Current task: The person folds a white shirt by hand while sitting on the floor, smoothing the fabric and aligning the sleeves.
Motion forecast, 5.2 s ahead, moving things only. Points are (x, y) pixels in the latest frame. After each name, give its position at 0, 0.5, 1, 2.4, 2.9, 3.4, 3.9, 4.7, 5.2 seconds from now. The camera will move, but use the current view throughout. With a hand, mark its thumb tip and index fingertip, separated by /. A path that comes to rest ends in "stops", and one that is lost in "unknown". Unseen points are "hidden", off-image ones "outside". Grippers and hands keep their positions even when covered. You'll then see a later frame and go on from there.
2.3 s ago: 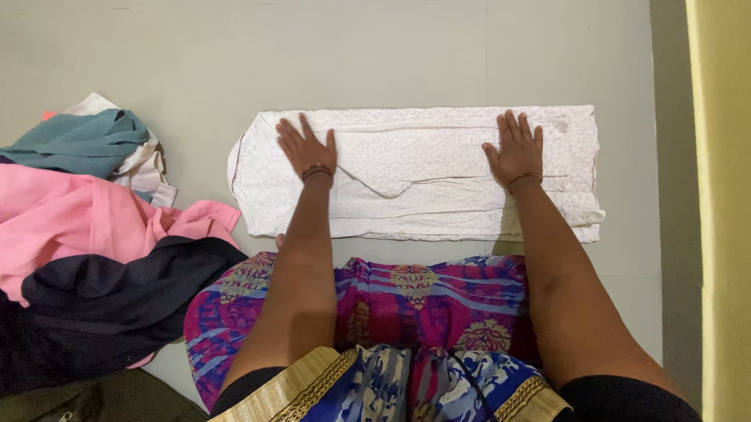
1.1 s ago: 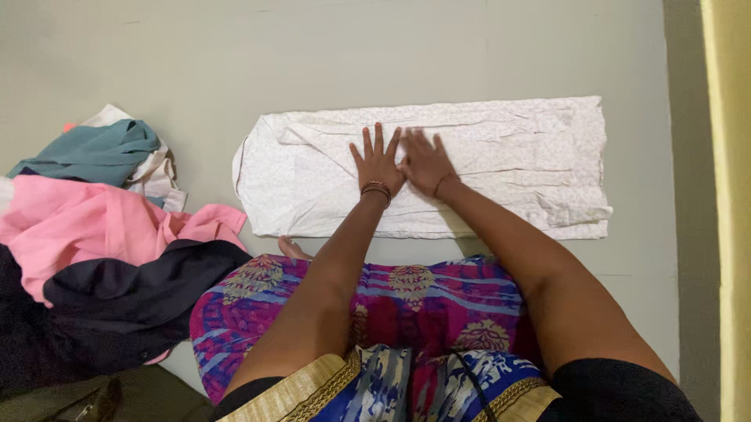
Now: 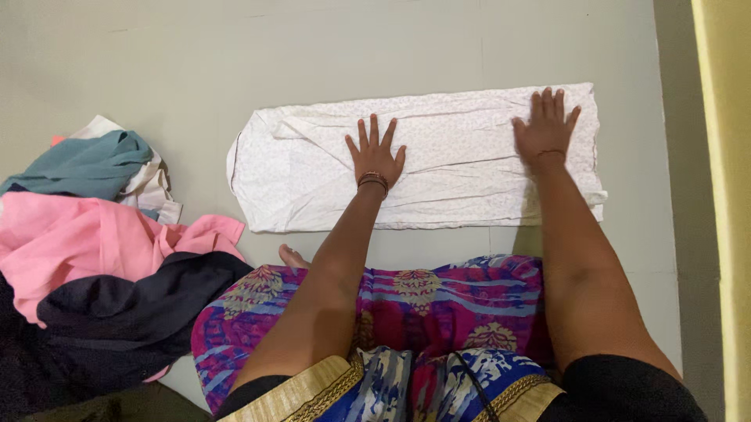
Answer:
white patterned collared shirt: (418, 161) (415, 158) (417, 159) (421, 158) (419, 159) (414, 162) (401, 154) (379, 142) (381, 151)
left hand: (403, 149)/(393, 120) (401, 144)/(391, 116) (402, 146)/(392, 120) (324, 159)/(303, 142) (367, 170)/(356, 147) (359, 172)/(349, 152) (378, 214)/(375, 168) (333, 189)/(339, 156) (468, 209)/(474, 178)
right hand: (511, 120)/(535, 92) (420, 179)/(427, 143) (496, 161)/(510, 128) (499, 159)/(510, 127) (497, 158)/(508, 126) (500, 163)/(510, 130) (544, 155)/(565, 166) (503, 142)/(524, 155) (509, 154)/(534, 147)

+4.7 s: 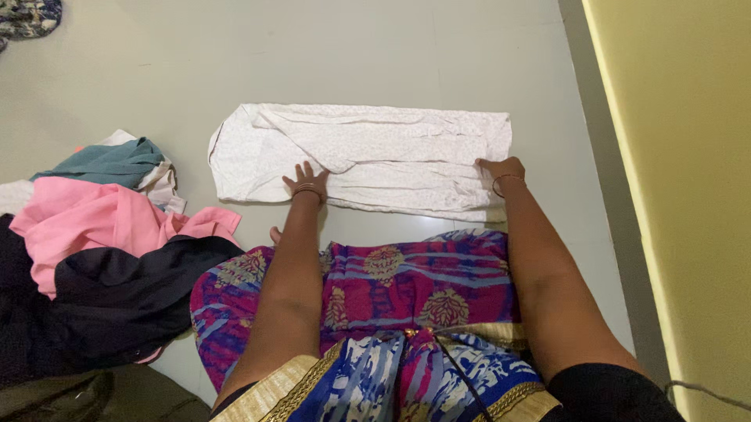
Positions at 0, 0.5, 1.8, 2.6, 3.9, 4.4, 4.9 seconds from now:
white patterned collared shirt: (364, 158) (365, 166) (348, 167) (332, 159) (341, 154) (348, 154) (348, 155)
left hand: (319, 200)/(327, 170) (442, 221)/(448, 192) (458, 180)/(446, 161) (406, 160)/(413, 161) (437, 232)/(441, 202) (405, 250)/(410, 228) (391, 207)/(400, 191)
right hand: (476, 164)/(495, 177) (481, 175)/(504, 170) (438, 171)/(448, 153) (427, 184)/(415, 173) (430, 184)/(432, 155) stops

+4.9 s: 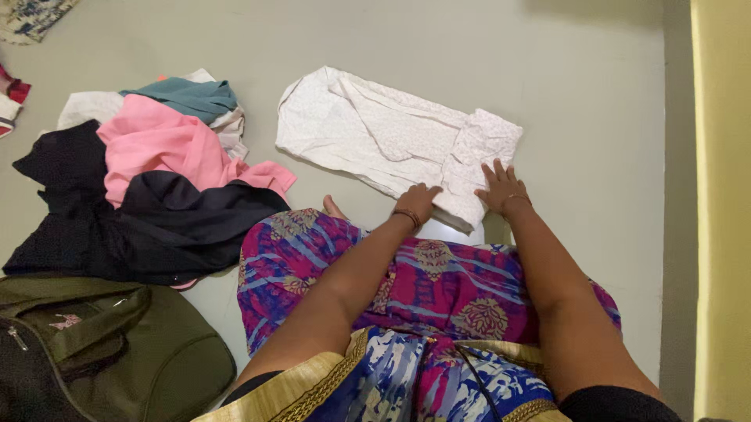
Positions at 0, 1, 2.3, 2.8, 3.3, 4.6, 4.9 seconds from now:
white patterned collared shirt: (397, 141) (385, 145) stops
left hand: (428, 201)/(440, 187) (422, 209)/(417, 207) (455, 215)/(460, 198) (455, 220)/(463, 192) (456, 220)/(462, 192) (459, 227)/(466, 196) (461, 227)/(469, 196)
right hand: (477, 190)/(484, 162) (478, 202)/(478, 173) (468, 183)/(476, 168) (472, 174)/(489, 148) (460, 177)/(481, 151) (464, 176)/(462, 156) (467, 175)/(469, 152)

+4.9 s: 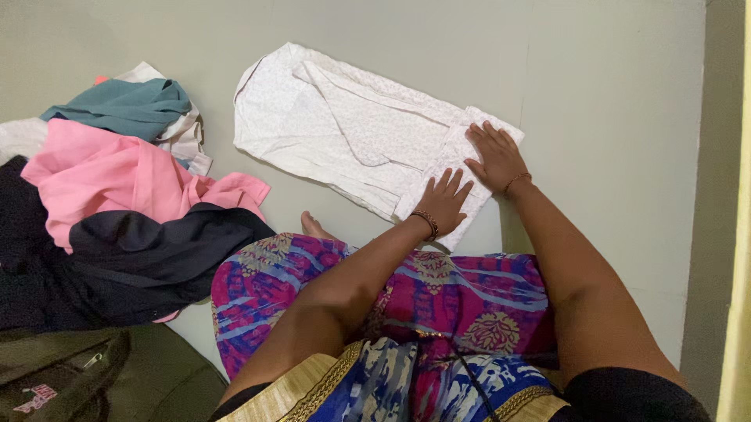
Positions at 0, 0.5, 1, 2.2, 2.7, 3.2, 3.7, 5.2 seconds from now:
white patterned collared shirt: (372, 136) (376, 130) (382, 123) (395, 124) (408, 105) (409, 107) (453, 123) (488, 117)
left hand: (464, 216)/(470, 181) (470, 217)/(480, 194) (454, 215)/(472, 176) (440, 197)/(452, 166) (424, 177)/(425, 145) (425, 194)/(410, 153) (479, 221)/(487, 201) (430, 176)/(411, 138)
right hand: (467, 160)/(467, 133) (477, 152)/(493, 125) (472, 144)/(484, 114) (465, 214)/(458, 175) (472, 151)/(483, 113) (455, 165)/(474, 131) (509, 138)/(541, 104) (482, 139)/(481, 123)

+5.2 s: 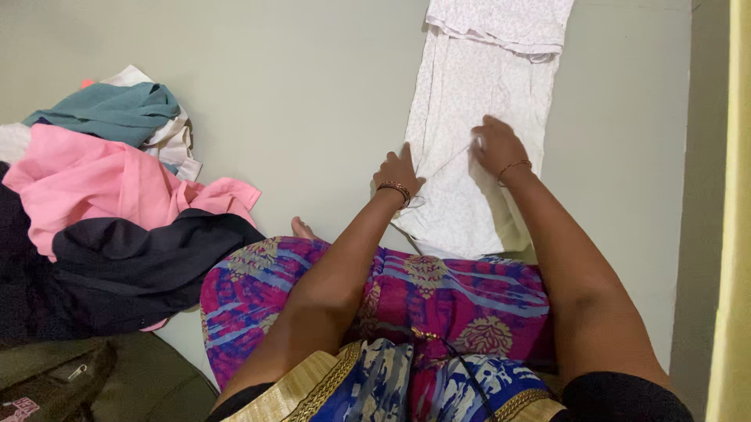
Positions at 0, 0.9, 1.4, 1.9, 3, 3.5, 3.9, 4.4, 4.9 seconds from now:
white patterned collared shirt: (479, 123) (476, 106) (475, 114) (473, 118) (468, 173) (447, 212) (451, 174) (438, 174) (437, 180)
left hand: (423, 182)/(404, 145) (426, 174)/(421, 165) (430, 160)/(402, 157) (431, 176)/(416, 171) (409, 191)/(413, 185) (382, 236)/(394, 229) (397, 182)/(407, 163) (395, 161)/(380, 156) (402, 180)/(380, 158)
right hand: (474, 145)/(472, 129) (518, 176)/(535, 184) (511, 173)/(528, 182) (506, 201)/(515, 195) (549, 217)/(530, 208) (549, 271)/(520, 248) (521, 189)/(513, 188) (491, 163)/(505, 176) (483, 180)/(507, 174)

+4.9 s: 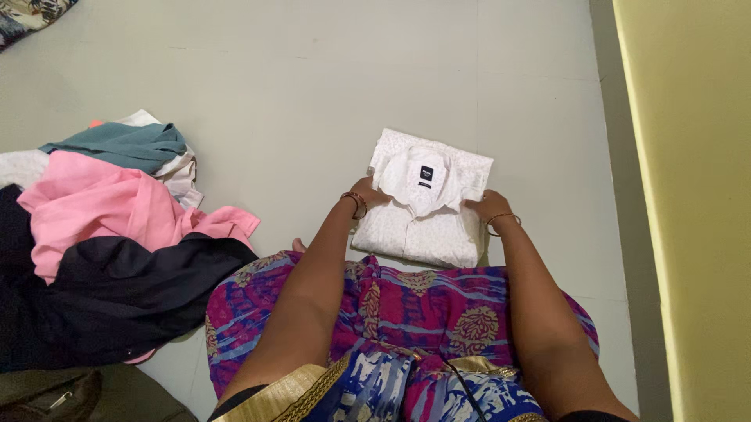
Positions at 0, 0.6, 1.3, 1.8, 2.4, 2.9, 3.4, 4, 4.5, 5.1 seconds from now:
left hand: (391, 201)/(370, 181) (405, 203)/(397, 194) (387, 188)/(382, 179) (384, 202)/(382, 191) (377, 182)/(365, 169) (364, 187)/(358, 182) (404, 235)/(406, 218) (363, 168)/(361, 162) (358, 171)/(349, 171) (409, 215)/(415, 192)
right hand: (463, 203)/(483, 199) (476, 188)/(487, 184) (474, 186)/(495, 165) (480, 194)/(482, 166) (471, 197)/(492, 169) (453, 215)/(453, 195) (449, 228)/(442, 209) (460, 187)/(457, 171) (450, 205)/(458, 171) (447, 210)/(452, 180)

